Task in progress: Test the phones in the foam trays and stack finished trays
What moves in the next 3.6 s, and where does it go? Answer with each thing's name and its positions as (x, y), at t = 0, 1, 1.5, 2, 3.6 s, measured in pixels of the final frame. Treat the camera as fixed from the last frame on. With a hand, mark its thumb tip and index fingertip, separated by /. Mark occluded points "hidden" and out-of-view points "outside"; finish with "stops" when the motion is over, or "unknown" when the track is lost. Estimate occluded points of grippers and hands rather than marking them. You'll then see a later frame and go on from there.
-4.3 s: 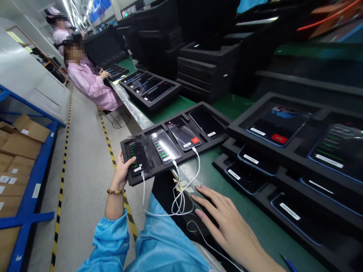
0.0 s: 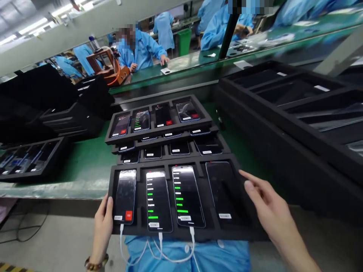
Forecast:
black foam tray with phones: (179, 196) (166, 202) (166, 192) (172, 197) (184, 197)
right hand: (249, 182)/(241, 172) (219, 196)/(225, 183) (228, 188)/(226, 183) (227, 201)/(230, 183) (228, 175)/(227, 169)

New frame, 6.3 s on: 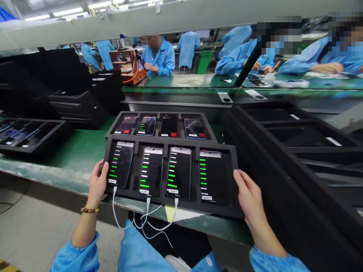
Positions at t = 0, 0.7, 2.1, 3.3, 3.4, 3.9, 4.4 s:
black foam tray with phones: (167, 175) (168, 173) (175, 167) stops
smartphone with white label: (212, 177) (211, 177) (222, 182) stops
white charging cable: (145, 219) (145, 219) (149, 215) (167, 227) (169, 228) (209, 228) (209, 227)
left hand: (109, 161)/(108, 161) (122, 187)/(122, 188) (149, 191)/(148, 200) unknown
right hand: (232, 171)/(229, 170) (242, 180)/(243, 172) (214, 194)/(211, 179) (217, 186)/(228, 167) (219, 192)/(227, 170) (225, 188)/(219, 171) (226, 188)/(229, 169)

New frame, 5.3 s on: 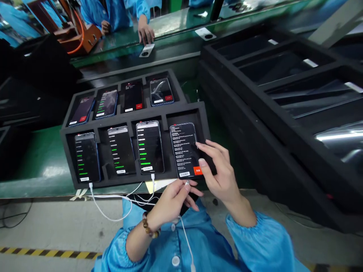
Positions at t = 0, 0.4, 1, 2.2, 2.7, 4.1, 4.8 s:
white charging cable: (185, 186) (186, 186) (184, 185) (189, 181) (188, 182) (181, 194) (181, 195)
left hand: (193, 182)/(196, 186) (194, 183)/(197, 187) (190, 182)/(194, 190) (196, 179)/(202, 186) (194, 177)/(200, 184) (191, 194)/(192, 188) (191, 194)/(191, 186)
right hand: (202, 161)/(197, 145) (200, 166)/(199, 149) (193, 176)/(194, 155) (187, 132)/(182, 121) (190, 130)/(186, 122) (185, 159)/(192, 131) (184, 158)/(192, 133)

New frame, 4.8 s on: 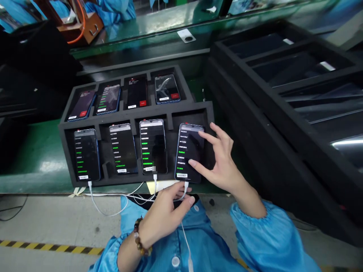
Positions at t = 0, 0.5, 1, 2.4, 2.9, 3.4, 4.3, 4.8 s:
white charging cable: (108, 215) (108, 215) (108, 215) (112, 218) (145, 192) (135, 192) (138, 180) (106, 211)
white charging cable: (183, 196) (173, 201) stops
white charging cable: (152, 196) (152, 196) (152, 196) (152, 196) (152, 196) (149, 189) (144, 179) (108, 216)
left hand: (194, 196)/(194, 188) (144, 187)/(146, 176) (84, 181)/(79, 193) (81, 180)/(86, 187) (150, 186)/(159, 194) (156, 180)/(164, 187) (151, 171)/(152, 175) (80, 190)/(94, 192)
right hand: (189, 159)/(198, 133) (203, 159)/(213, 135) (213, 156)/(215, 133) (230, 156)/(213, 142) unknown

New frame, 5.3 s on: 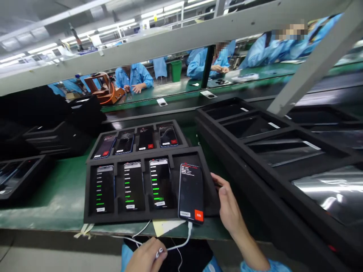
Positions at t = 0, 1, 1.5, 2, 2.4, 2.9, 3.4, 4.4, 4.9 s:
smartphone with white label: (191, 193) (190, 193) (187, 188) (188, 182) (189, 182) (179, 179) (189, 180) stops
white charging cable: (115, 248) (124, 237) stops
white charging cable: (179, 246) (191, 230) (184, 223) (187, 215) (185, 232) (164, 213) (187, 215) (189, 223) (190, 216)
white charging cable: (126, 245) (143, 230) stops

